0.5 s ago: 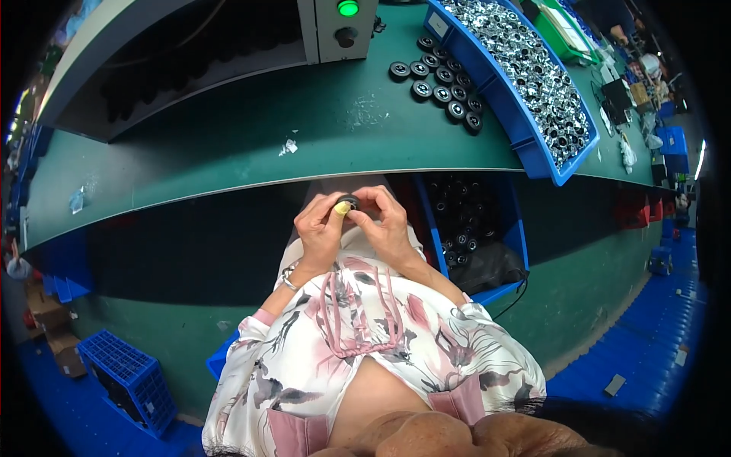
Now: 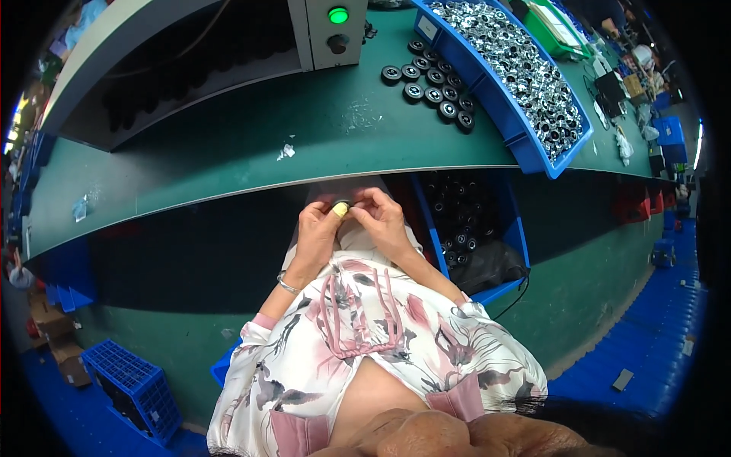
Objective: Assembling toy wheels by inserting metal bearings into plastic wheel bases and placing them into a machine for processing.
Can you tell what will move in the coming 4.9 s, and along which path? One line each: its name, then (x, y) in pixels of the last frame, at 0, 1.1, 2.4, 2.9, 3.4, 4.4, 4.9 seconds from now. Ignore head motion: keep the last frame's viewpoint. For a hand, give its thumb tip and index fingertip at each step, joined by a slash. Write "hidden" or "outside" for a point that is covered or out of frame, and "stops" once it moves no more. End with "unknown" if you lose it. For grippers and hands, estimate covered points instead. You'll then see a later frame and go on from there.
black toy wheel with metal hub: (344, 207) (350, 209) (350, 213) (349, 208) (365, 209) (369, 210) (413, 108)
left hand: (347, 206)/(349, 197) (350, 214)/(349, 206) (350, 216)/(344, 193) (345, 214)/(343, 193) (351, 211)/(358, 199) (372, 220)/(366, 193) (251, 69)/(244, 52)
right hand: (353, 209)/(354, 200) (359, 204)/(354, 206) (357, 207)/(348, 199) (359, 205)/(350, 201) (364, 222)/(364, 197) (372, 224)/(370, 194) (415, 119)/(420, 97)

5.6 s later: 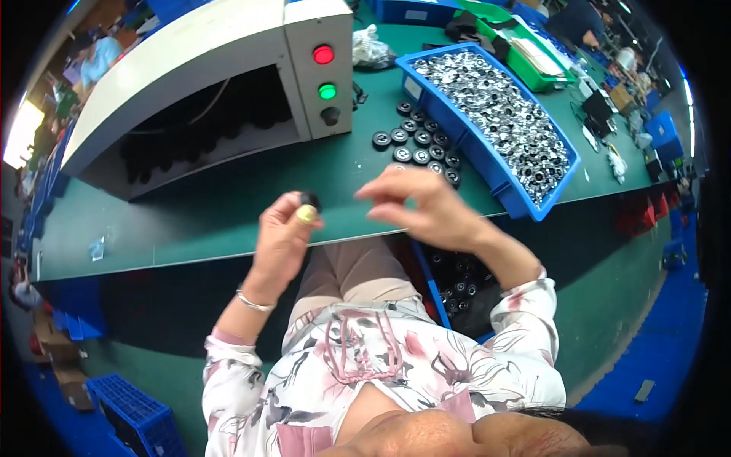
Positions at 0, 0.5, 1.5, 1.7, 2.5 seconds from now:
black plastic wheel base: (310, 203) (330, 266) (347, 276) (338, 273) (347, 267)
shiny metal bearing: hidden hidden (494, 93) (491, 93) (351, 267)
left hand: (311, 209)/(308, 207) (327, 272)/(332, 271) (342, 274)/(348, 268) (331, 273)/(336, 270) (349, 270)/(353, 254)
right hand: (379, 213)/(365, 197) (342, 277)/(343, 272) (493, 92)/(500, 95) (488, 91)/(496, 86) (360, 278)/(358, 269)

